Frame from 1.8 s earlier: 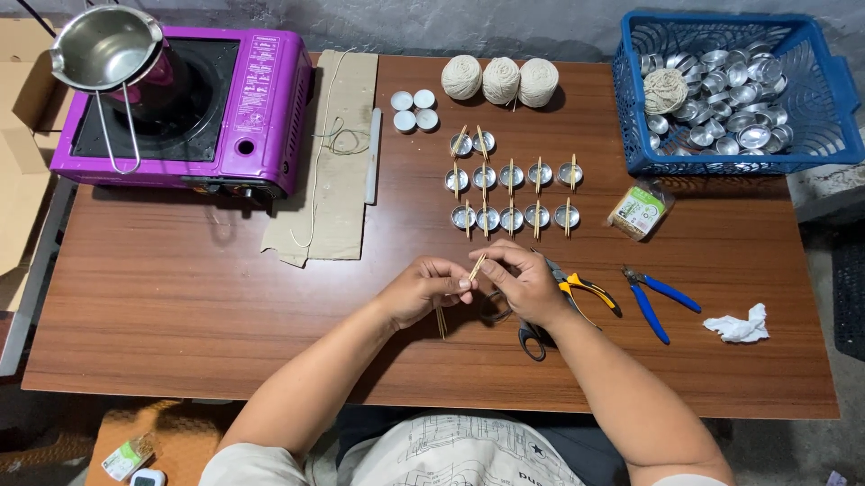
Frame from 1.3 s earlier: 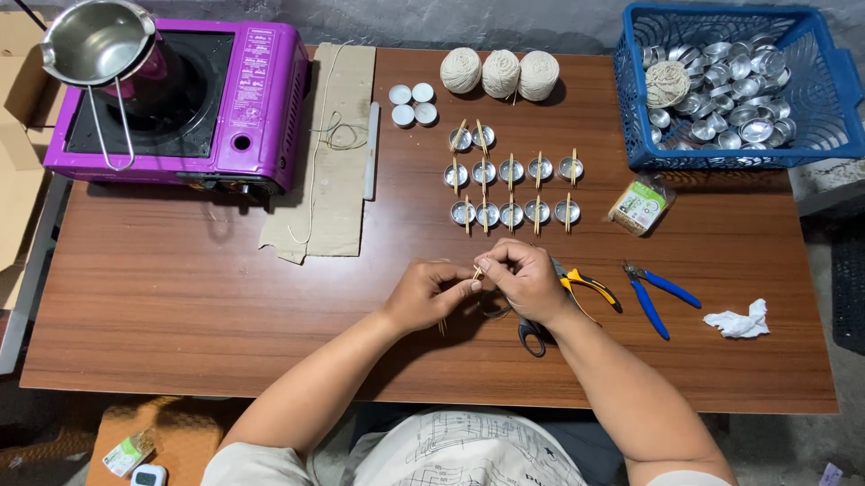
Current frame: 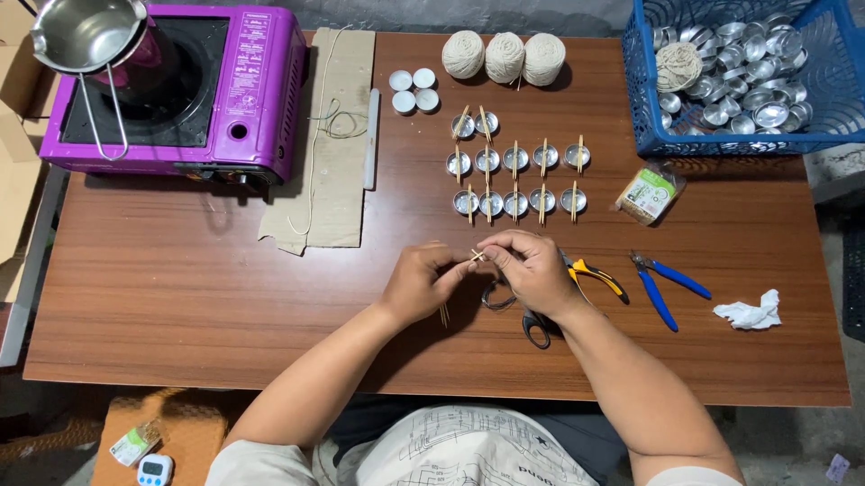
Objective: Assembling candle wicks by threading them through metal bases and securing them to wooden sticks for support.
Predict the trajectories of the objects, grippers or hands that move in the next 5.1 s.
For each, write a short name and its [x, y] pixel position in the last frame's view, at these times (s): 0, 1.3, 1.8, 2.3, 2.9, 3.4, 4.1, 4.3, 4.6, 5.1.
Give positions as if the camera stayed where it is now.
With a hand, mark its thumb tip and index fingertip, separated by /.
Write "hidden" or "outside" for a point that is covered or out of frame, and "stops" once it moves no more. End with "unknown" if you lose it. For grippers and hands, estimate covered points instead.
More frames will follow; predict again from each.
black-handled scissors: [532, 321] [523, 312] [605, 284] [583, 295] stops
coil of thin wire: [499, 294] [499, 294] [499, 294] [499, 294] [484, 302] [476, 283] [490, 296] [486, 287] [486, 286] [492, 300]
right hand: [485, 248]/[478, 250] [528, 323]/[537, 307] [609, 285]/[617, 279] [579, 277]/[581, 261] [511, 280]/[507, 285] [493, 241]/[488, 250] [495, 249]/[492, 249] [497, 251]/[490, 248] [497, 259]/[508, 245] [480, 264]/[481, 250]

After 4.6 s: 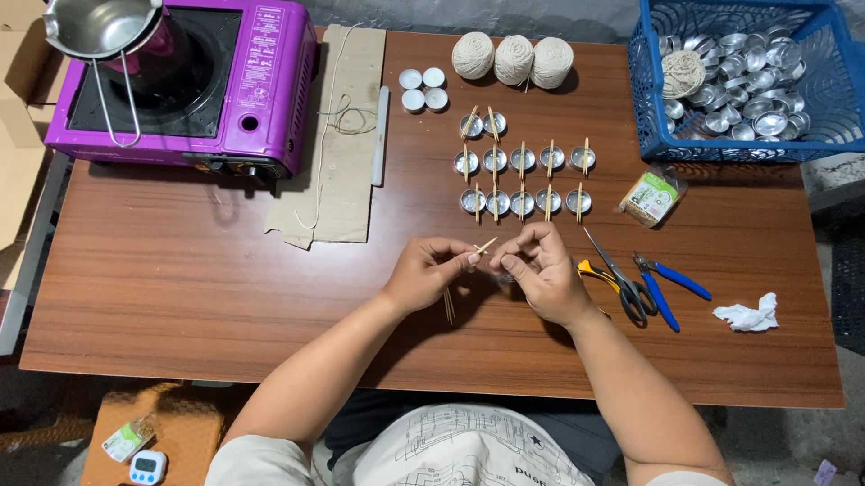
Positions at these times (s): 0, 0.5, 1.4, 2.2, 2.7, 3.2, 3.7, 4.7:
pair of wooden sticks with wick: [481, 250] [486, 257] [491, 268] [491, 267] [491, 266] [490, 266] [493, 271] [476, 279]
coil of thin wire: [504, 278] [512, 291] [522, 273] [525, 270] [527, 270] [522, 269] [521, 271] [501, 285]
left hand: [481, 255]/[483, 252] [480, 262]/[485, 260] [485, 273]/[487, 273] [486, 277]/[490, 274] [485, 273]/[489, 272] [486, 277]/[490, 275] [490, 283]/[493, 280] [479, 266]/[480, 253]
right hand: [507, 255]/[519, 241] [490, 259]/[492, 246] [494, 274]/[485, 262] [497, 273]/[494, 263] [496, 274]/[492, 264] [495, 269]/[492, 267] [498, 272]/[498, 277] [478, 277]/[484, 281]

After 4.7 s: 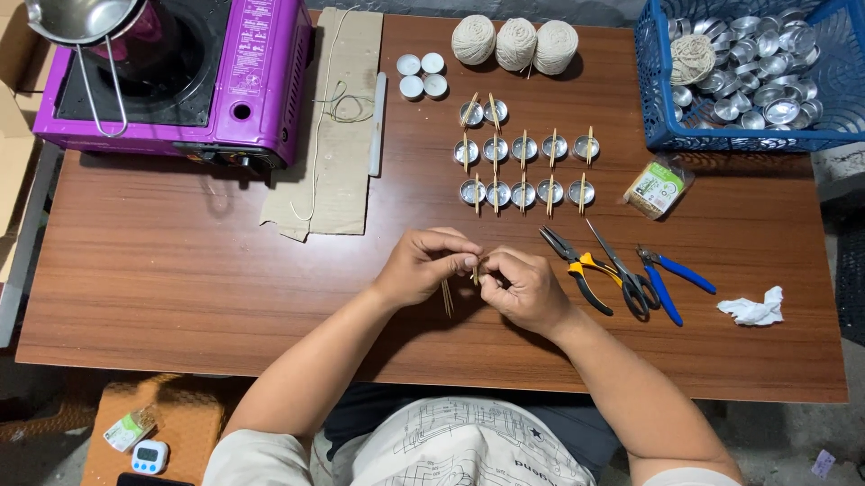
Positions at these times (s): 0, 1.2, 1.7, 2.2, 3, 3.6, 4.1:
pair of wooden sticks with wick: [476, 273] [483, 265] [490, 269] [483, 259] [499, 259] [491, 260] [481, 286]
coil of thin wire: [501, 279] hidden [513, 299] [509, 276] [525, 260] [524, 271] [503, 315]
left hand: [479, 260]/[480, 247] [484, 276]/[484, 277] [472, 258]/[477, 253] [459, 239]/[463, 232] [500, 292]/[497, 276] [488, 273]/[483, 269] [468, 263]/[475, 265]
right hand: [477, 271]/[484, 276] [490, 255]/[493, 260] [489, 263]/[489, 269] [487, 265]/[485, 269] [505, 247]/[503, 251] [499, 256]/[498, 259] [479, 286]/[482, 291]

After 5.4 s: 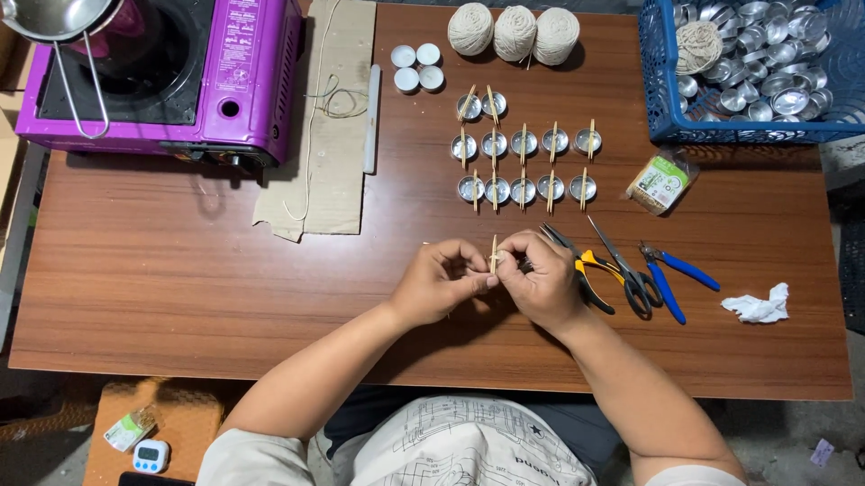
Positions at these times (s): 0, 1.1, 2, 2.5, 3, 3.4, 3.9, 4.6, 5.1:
black-handled scissors: [627, 271] [627, 271] [627, 271] [627, 271] [627, 271] [627, 271] [626, 273] [528, 333] [511, 326]
coil of thin wire: [523, 265] [517, 284] [515, 283] [522, 264] [524, 262] [521, 269] [523, 272] stops
left hand: [496, 285]/[488, 269] [474, 252]/[478, 243] [478, 262]/[484, 252] [477, 270]/[485, 264] [482, 263]/[487, 254] [481, 269]/[487, 260] [486, 274]/[490, 267] stops
right hand: [501, 250]/[500, 255] [499, 247]/[494, 244] [498, 249]/[492, 252] [496, 252]/[495, 258] [497, 253]/[499, 253] [629, 246]/[630, 237] [629, 296]/[637, 272] [517, 375]/[508, 344] [516, 362]/[494, 337]

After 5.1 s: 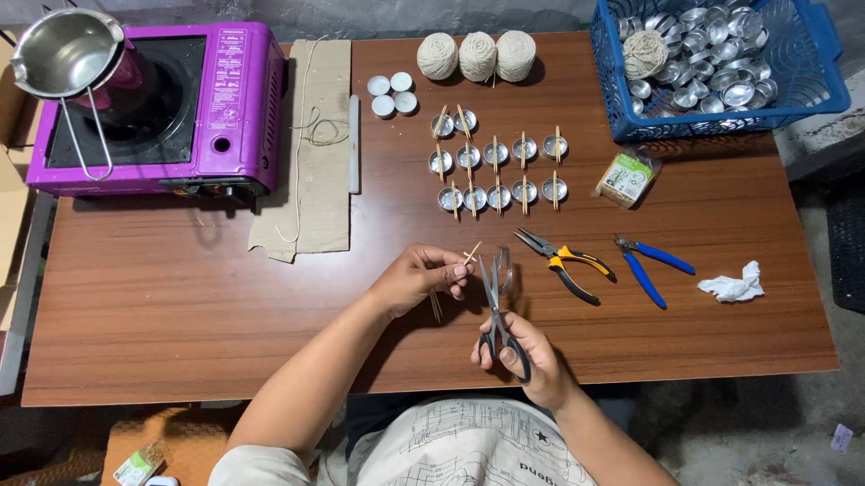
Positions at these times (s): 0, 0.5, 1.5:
pair of wooden sticks with wick: [469, 255] [478, 262] [484, 272]
left hand: [464, 273]/[475, 269] [470, 280]/[481, 276] [475, 286]/[484, 285]
right hand: [501, 351]/[481, 332] [500, 340]/[483, 327] [500, 329]/[480, 318]

